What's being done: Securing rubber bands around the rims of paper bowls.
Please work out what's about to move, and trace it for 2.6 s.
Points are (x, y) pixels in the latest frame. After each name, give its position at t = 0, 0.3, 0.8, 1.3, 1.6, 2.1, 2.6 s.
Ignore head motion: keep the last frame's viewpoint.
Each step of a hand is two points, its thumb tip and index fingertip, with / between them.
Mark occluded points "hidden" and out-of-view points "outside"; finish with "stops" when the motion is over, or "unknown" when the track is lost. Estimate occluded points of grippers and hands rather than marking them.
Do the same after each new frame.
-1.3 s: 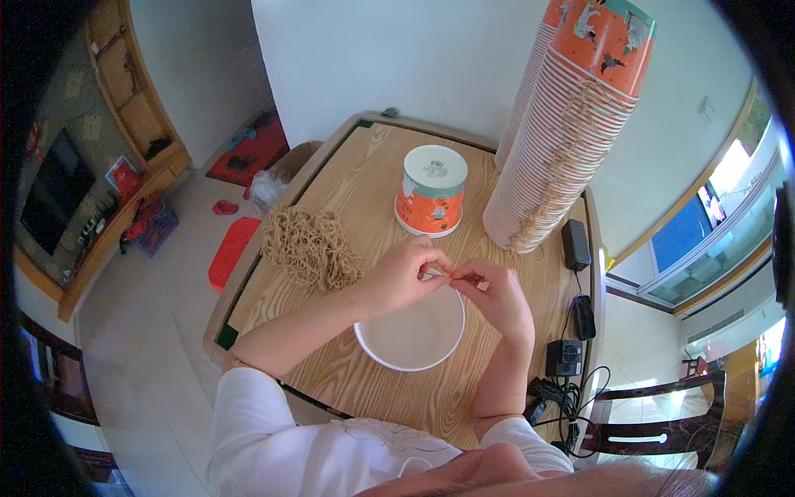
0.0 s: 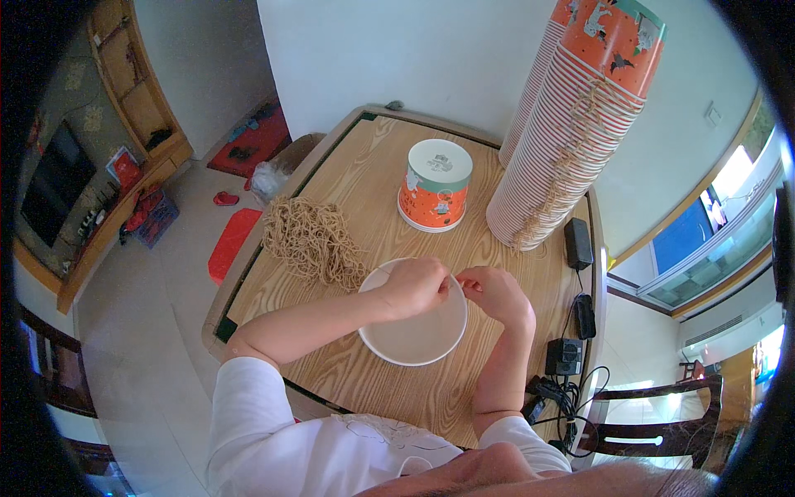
paper bowl with white interior: (412, 314) (410, 314) (410, 335) (417, 357) (420, 361) (418, 360) (424, 363)
tan rubber band: (455, 281) (453, 281) (449, 292) (446, 304) (447, 285) (445, 309) (458, 303)
left hand: (440, 291)/(436, 287) (445, 290)/(439, 285) (421, 281)/(424, 269) (449, 292)/(449, 299) (448, 295)/(448, 299) (433, 297)/(438, 296) (449, 312)/(456, 308)
right hand: (461, 288)/(458, 283) (459, 287)/(455, 280) (472, 273)/(472, 268) (465, 275)/(462, 268) (455, 287)/(451, 277) (465, 286)/(471, 292) (463, 298)/(461, 291)

